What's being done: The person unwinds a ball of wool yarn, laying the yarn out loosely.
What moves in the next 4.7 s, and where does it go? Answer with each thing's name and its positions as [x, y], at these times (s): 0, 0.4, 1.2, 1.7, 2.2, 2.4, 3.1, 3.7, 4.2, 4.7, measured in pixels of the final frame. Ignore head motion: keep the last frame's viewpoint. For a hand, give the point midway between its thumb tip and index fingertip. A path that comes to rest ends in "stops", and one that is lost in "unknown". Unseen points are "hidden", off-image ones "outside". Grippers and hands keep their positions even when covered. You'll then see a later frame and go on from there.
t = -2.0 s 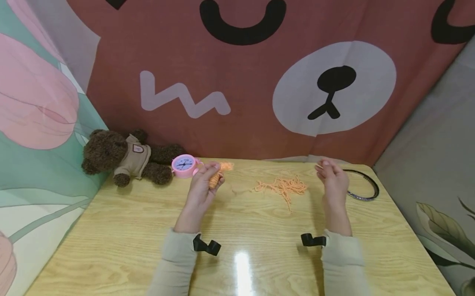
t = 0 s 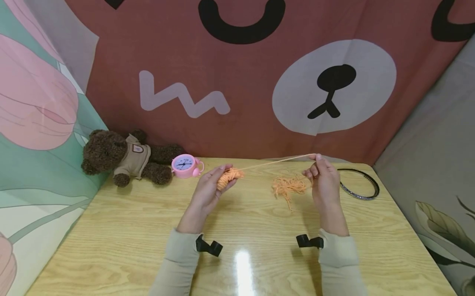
orange yarn ball: [228, 177] [230, 180] [235, 185] [218, 176] [208, 171] [209, 171] [222, 176] [230, 178] [220, 175] [215, 174]
left hand: [230, 167] [235, 170] [241, 176] [222, 164] [208, 161] [209, 161] [225, 165] [232, 168] [222, 163] [217, 162]
right hand: [316, 156] [318, 155] [340, 160] [353, 164] [373, 170] [366, 168] [295, 160] [249, 180] [277, 174] [302, 167]

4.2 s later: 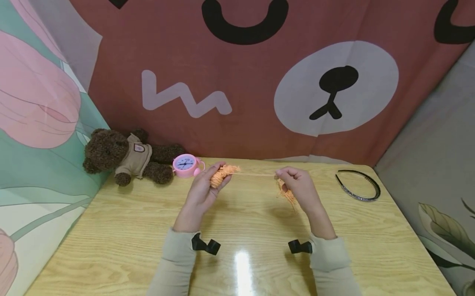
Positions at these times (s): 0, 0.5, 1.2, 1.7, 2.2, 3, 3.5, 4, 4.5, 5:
orange yarn ball: [221, 175] [216, 174] [220, 175] [215, 176] [209, 174] [213, 176] [227, 180] [220, 179] [216, 177] [211, 176]
left hand: [223, 163] [218, 162] [222, 164] [218, 162] [211, 160] [216, 161] [232, 166] [224, 164] [219, 163] [212, 162]
right hand: [278, 175] [304, 168] [327, 157] [352, 159] [374, 169] [339, 165] [253, 182] [278, 169] [309, 160] [326, 158]

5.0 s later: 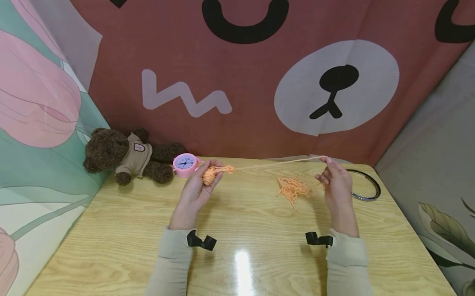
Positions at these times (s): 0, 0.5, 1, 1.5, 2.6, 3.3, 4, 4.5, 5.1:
orange yarn ball: [211, 175] [207, 174] [201, 173] [194, 172] [198, 173] [222, 178] [215, 177] [211, 175] [209, 175]
left hand: [213, 161] [209, 161] [203, 159] [195, 157] [200, 158] [226, 165] [219, 163] [214, 161] [212, 161]
right hand: [326, 158] [335, 159] [352, 162] [365, 167] [363, 169] [246, 179] [265, 173] [291, 163] [323, 159]

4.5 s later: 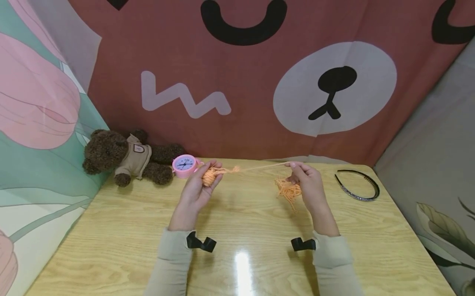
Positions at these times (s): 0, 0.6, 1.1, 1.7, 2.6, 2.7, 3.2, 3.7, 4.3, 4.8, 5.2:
orange yarn ball: [210, 176] [208, 176] [204, 175] [197, 174] [215, 178] [221, 180] [228, 182] [221, 180] [216, 178] [214, 178] [210, 178]
left hand: [213, 162] [211, 162] [206, 161] [199, 159] [220, 163] [227, 165] [236, 167] [227, 167] [222, 166] [219, 167] [214, 167]
right hand: [290, 164] [322, 160] [342, 162] [359, 167] [330, 161] [309, 161] [248, 186] [275, 173] [307, 161] [343, 158] [369, 163]

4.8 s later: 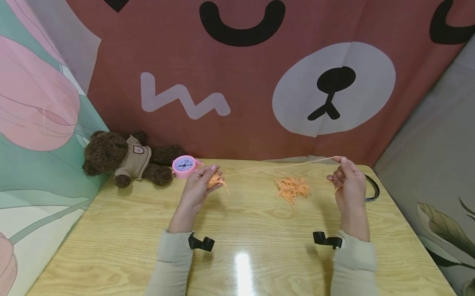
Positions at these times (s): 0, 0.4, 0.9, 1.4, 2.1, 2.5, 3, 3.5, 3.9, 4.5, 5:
orange yarn ball: [214, 179] [209, 179] [215, 178] [218, 179] [230, 183] [234, 187] [230, 183] [225, 185] [218, 181] [205, 177] [212, 177]
left hand: [219, 168] [214, 168] [220, 168] [223, 169] [237, 172] [241, 174] [236, 173] [234, 173] [225, 169] [211, 164] [218, 167]
right hand: [342, 158] [369, 163] [350, 164] [340, 161] [246, 198] [243, 195] [268, 177] [306, 161] [336, 157] [371, 165] [353, 163]

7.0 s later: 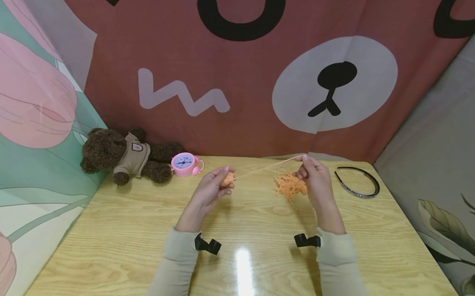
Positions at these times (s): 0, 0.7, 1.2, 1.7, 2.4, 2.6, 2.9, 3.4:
orange yarn ball: [227, 178] [217, 175] [206, 173] [197, 170] [197, 172] [199, 173] [211, 174] [229, 174]
left hand: [233, 169] [222, 166] [211, 163] [200, 160] [200, 162] [203, 162] [217, 164] [239, 170]
right hand: [301, 158] [339, 155] [368, 160] [392, 169] [393, 171] [382, 169] [331, 158] [250, 178]

